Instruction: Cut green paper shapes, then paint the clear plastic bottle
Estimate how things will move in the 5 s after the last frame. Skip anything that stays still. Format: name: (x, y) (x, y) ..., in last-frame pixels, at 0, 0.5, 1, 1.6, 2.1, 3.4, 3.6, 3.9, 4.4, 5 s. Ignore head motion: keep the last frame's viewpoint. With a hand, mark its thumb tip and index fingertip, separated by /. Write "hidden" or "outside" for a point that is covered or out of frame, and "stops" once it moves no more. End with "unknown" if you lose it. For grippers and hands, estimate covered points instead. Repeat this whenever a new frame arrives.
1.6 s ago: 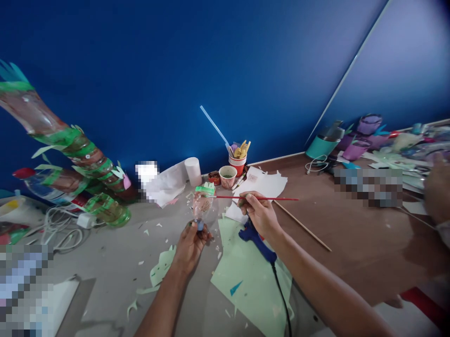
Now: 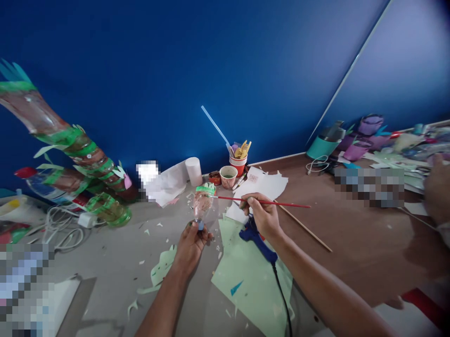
long red paintbrush: (261, 201) (258, 199) (249, 204) (254, 200) (248, 206) (259, 196) (252, 202) stops
right hand: (249, 198)/(243, 199) (248, 197)/(242, 199) (242, 200)/(238, 203) (243, 200)/(239, 203) (240, 203)/(236, 208) (248, 195)/(242, 197) (246, 197)/(240, 198) (246, 196)/(241, 198) (243, 201)/(237, 200) (244, 200)/(240, 199)

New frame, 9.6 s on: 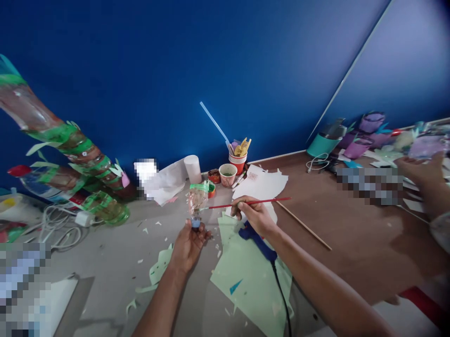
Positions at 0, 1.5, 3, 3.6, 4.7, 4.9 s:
long red paintbrush: (245, 203) (245, 201) (245, 202) (252, 198) (250, 201) (252, 197)
right hand: (239, 203)/(234, 207) (242, 199)/(238, 202) (241, 204)/(238, 204) (246, 200)/(243, 200) stops

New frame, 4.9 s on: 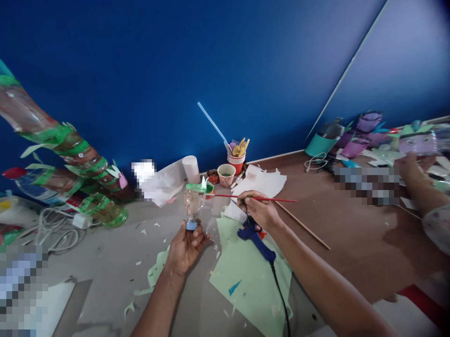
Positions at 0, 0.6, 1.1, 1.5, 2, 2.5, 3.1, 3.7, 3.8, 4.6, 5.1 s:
small clear plastic bottle with blue cap and green trim: (193, 204) (195, 204) (199, 204) (195, 204) (196, 205) (198, 205) (198, 205) (193, 202) (191, 202) (182, 202) (182, 201)
left hand: (190, 220)/(199, 223) (191, 220)/(201, 224) (193, 220)/(201, 225) (193, 219)/(200, 225) (193, 220)/(199, 225) (193, 220)/(201, 226) (194, 220)/(202, 224) (188, 220)/(193, 228) (187, 220)/(192, 228) (180, 219)/(185, 226) (180, 219)/(186, 225)
right hand: (244, 201)/(239, 201) (244, 202)/(239, 201) (242, 202)/(238, 201) (245, 202)/(241, 202) (243, 205)/(239, 206) (244, 205)/(239, 205) (243, 205)/(237, 206) (247, 194)/(244, 194) (247, 194)/(243, 194) stops

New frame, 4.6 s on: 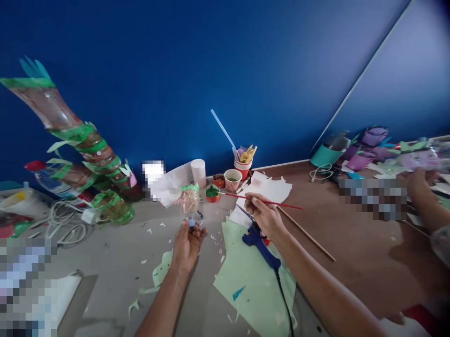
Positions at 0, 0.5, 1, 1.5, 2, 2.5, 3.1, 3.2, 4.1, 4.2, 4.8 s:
long red paintbrush: (260, 200) (259, 199) (259, 198) (263, 196) (240, 186) (231, 183) (233, 180) (232, 183) (242, 206) (242, 208) (242, 213)
left hand: (188, 219)/(192, 226) (188, 219)/(192, 226) (190, 219)/(193, 226) (193, 220)/(193, 225) (192, 220)/(193, 226) (191, 219)/(192, 226) (192, 219)/(193, 225) (192, 219)/(193, 225) (193, 220)/(198, 225) (194, 220)/(198, 225) (194, 220)/(202, 223)
right hand: (253, 198)/(247, 195) (253, 198)/(249, 197) (254, 196)/(249, 197) (249, 192)/(244, 192) (229, 188)/(224, 189) (221, 187)/(216, 190) (224, 183)/(218, 186) (223, 185)/(218, 188) (243, 203)/(240, 205) (242, 207)/(239, 209) (239, 213)/(234, 213)

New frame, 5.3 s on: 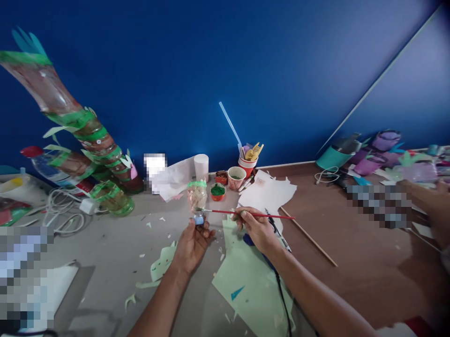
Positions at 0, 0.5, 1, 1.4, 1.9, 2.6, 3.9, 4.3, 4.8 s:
long red paintbrush: (246, 213) (249, 212) (256, 208) (254, 216) (251, 218) (253, 218) (253, 226) (254, 224) (257, 226)
left hand: (197, 216)/(204, 219) (192, 217)/(200, 220) (195, 219)/(199, 223) (200, 218)/(198, 224) (198, 218)/(198, 225) (200, 218)/(198, 224) (199, 220)/(192, 222) stops
right hand: (242, 213)/(237, 213) (245, 210)/(239, 211) (252, 205)/(248, 206) (249, 213)/(244, 214) (243, 216)/(238, 218) (246, 216)/(240, 218) (241, 221)/(233, 222) (245, 221)/(238, 221) (244, 221)/(237, 223)

